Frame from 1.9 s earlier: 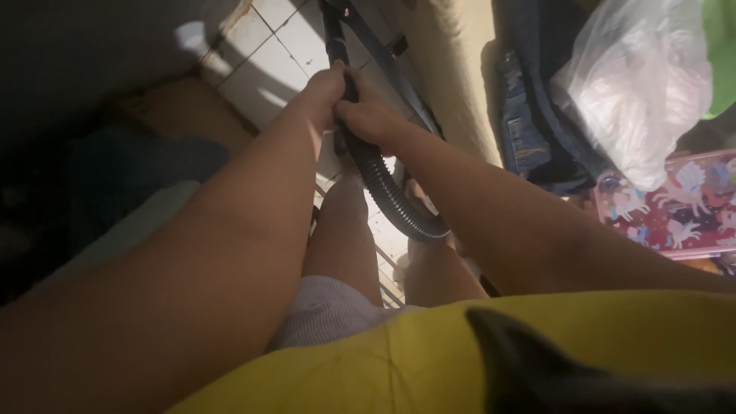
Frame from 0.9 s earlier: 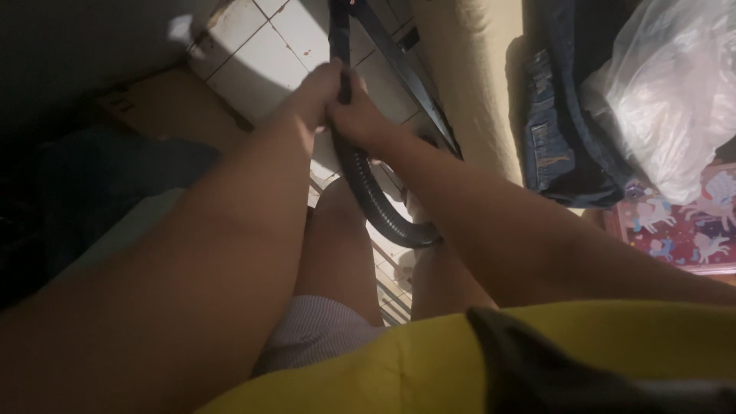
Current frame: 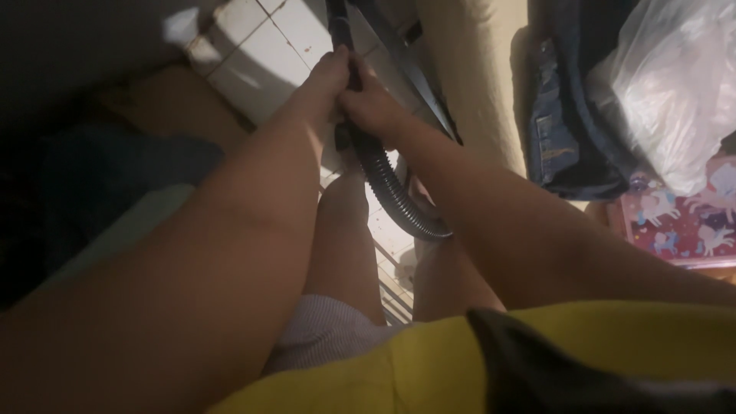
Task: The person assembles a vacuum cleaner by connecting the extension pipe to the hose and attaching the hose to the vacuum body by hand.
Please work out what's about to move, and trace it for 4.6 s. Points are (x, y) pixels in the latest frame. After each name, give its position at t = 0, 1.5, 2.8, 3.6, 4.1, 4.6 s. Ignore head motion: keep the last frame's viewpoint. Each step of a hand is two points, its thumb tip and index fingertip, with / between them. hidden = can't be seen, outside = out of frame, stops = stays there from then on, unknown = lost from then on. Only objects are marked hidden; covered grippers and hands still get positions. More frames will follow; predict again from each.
black vacuum hose with crevice nozzle: (352, 78) (356, 86) (381, 97) (385, 114) (377, 87) (392, 98)
left hand: (340, 47)/(354, 61) (350, 54)/(352, 63) (374, 63)/(374, 77) (374, 85)/(368, 96) (366, 56)/(371, 61) (380, 72)/(377, 75)
right hand: (340, 96)/(350, 49) (346, 105)/(362, 61) (372, 107)/(378, 64) (372, 127)/(385, 87) (367, 99)/(376, 59) (381, 109)/(389, 72)

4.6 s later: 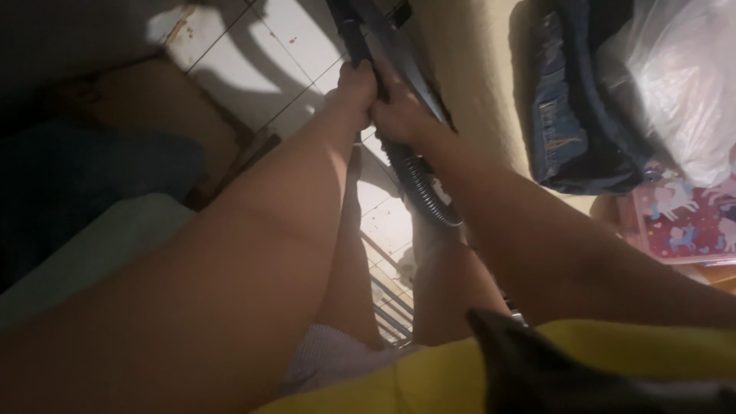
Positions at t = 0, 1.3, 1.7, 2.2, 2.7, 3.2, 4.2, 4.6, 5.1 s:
black vacuum hose with crevice nozzle: (378, 87) (385, 110) (379, 129) (356, 113) (335, 112) (322, 98) (361, 85) (355, 85) (360, 97)
left hand: (365, 59)/(363, 63) (384, 98)/(378, 91) (378, 112)/(383, 114) (351, 100)/(356, 102) (333, 99)/(341, 102) (318, 79)/(329, 84) (358, 67)/(359, 58) (354, 74)/(352, 51) (361, 84)/(363, 75)
right hand: (365, 99)/(374, 58) (373, 123)/(391, 84) (366, 139)/(367, 106) (334, 130)/(345, 87) (315, 129)/(321, 92) (304, 112)/(307, 72) (339, 86)/(365, 54) (340, 101)/(371, 55) (347, 104)/(363, 65)

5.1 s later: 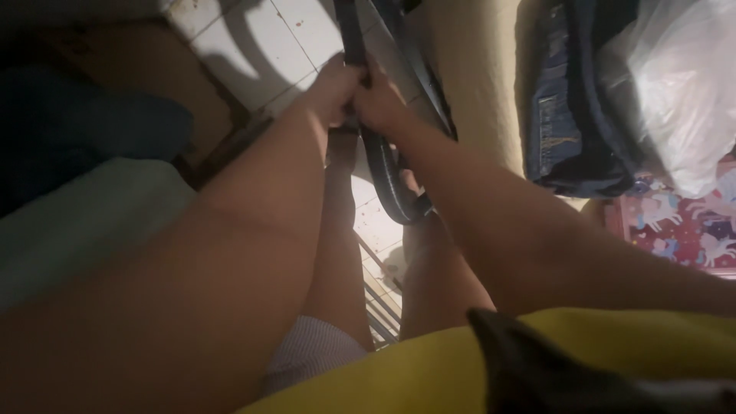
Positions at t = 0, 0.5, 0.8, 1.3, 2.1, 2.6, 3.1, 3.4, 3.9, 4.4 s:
black vacuum hose with crevice nozzle: (362, 80) (373, 97) (383, 111) (357, 116) (340, 83) (292, 118) (319, 142) (346, 138) (343, 128) (337, 114)
left hand: (365, 68)/(368, 60) (375, 87)/(376, 80) (384, 100)/(383, 99) (359, 110)/(363, 100) (340, 72)/(346, 70) (294, 107)/(300, 104) (315, 138)/(325, 133) (347, 127)/(354, 124) (341, 116)/(343, 107) (329, 105)/(343, 97)
right hand: (349, 84)/(369, 48) (357, 101)/(370, 69) (370, 117)/(382, 82) (350, 130)/(358, 99) (329, 89)/(335, 56) (285, 106)/(293, 103) (317, 168)/(303, 137) (341, 141)/(339, 134) (335, 124)/(328, 113) (336, 128)/(324, 108)

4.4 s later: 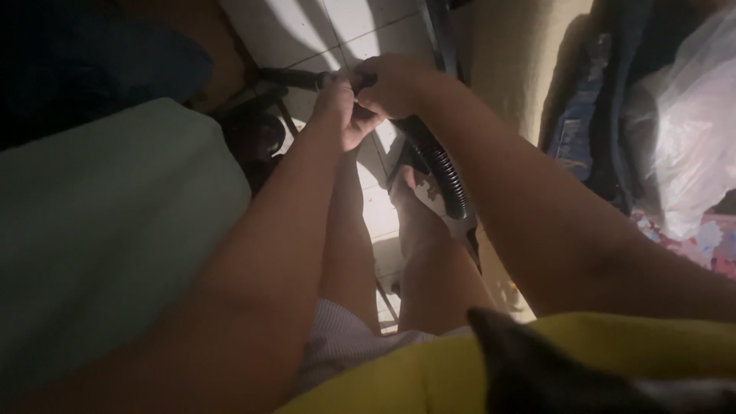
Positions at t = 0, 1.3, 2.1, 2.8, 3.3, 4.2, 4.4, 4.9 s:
black vacuum hose with crevice nozzle: (363, 90) (328, 49) (398, 102) (457, 196) (580, 216) outside outside outside
left hand: (356, 80)/(371, 75) (327, 31)/(320, 25) (394, 98)/(391, 99) (458, 114)/(442, 121) (645, 102)/(588, 113) outside outside outside
right hand: (364, 102)/(353, 80) (315, 64)/(310, 29) (384, 112)/(406, 89) (480, 278)/(501, 211) (616, 311)/(633, 236) outside outside outside

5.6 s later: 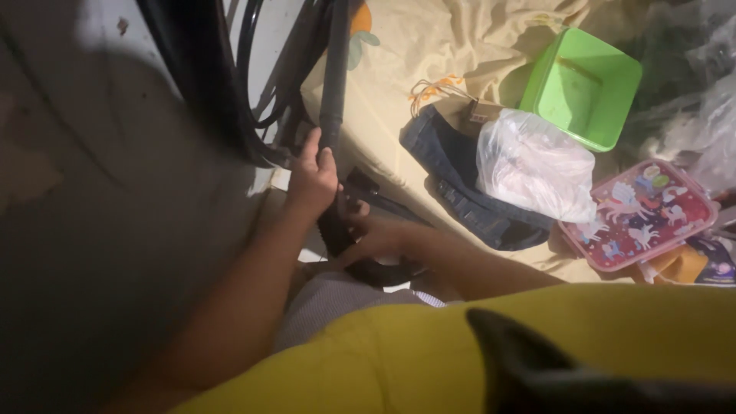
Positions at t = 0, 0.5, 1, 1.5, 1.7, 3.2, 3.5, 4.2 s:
black vacuum hose with crevice nozzle: (332, 190) (340, 235) (366, 301) (384, 307) (386, 297) (391, 290) (393, 285) (379, 223)
left hand: (330, 152)/(323, 132) (340, 224)/(320, 200) (365, 290)/(345, 270) (386, 298)/(362, 281) (391, 295)/(368, 278) (398, 294)/(373, 275) (391, 260)/(378, 250) (371, 222)/(381, 218)
right hand: (345, 259)/(335, 231) (417, 193)/(384, 191) (401, 166)/(396, 167) (408, 165)/(400, 172) (411, 185)/(401, 185) (403, 284)/(402, 287) (399, 277)/(391, 290) (366, 198)/(369, 206)

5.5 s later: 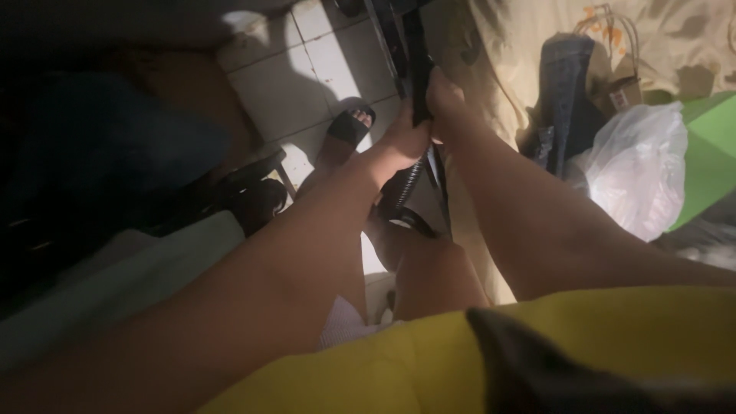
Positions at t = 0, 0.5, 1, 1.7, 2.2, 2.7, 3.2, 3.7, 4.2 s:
black vacuum hose with crevice nozzle: (420, 106) (413, 106) (417, 106) (410, 81) (404, 76) (391, 93) (411, 140) (459, 185) (475, 252)
left hand: (428, 121)/(422, 101) (418, 113)/(414, 98) (416, 113)/(417, 99) (409, 94)/(404, 74) (408, 81)/(406, 67) (393, 111)/(383, 80) (422, 163)/(412, 127) (450, 241)/(431, 203) (478, 196)/(460, 200)
right hand: (439, 63)/(423, 81) (421, 66)/(413, 82) (421, 91)/(418, 98) (432, 31)/(426, 49) (430, 29)/(421, 51) (408, 43)/(409, 68) (415, 94)/(431, 83) (460, 158)/(464, 135) (501, 320)/(504, 265)

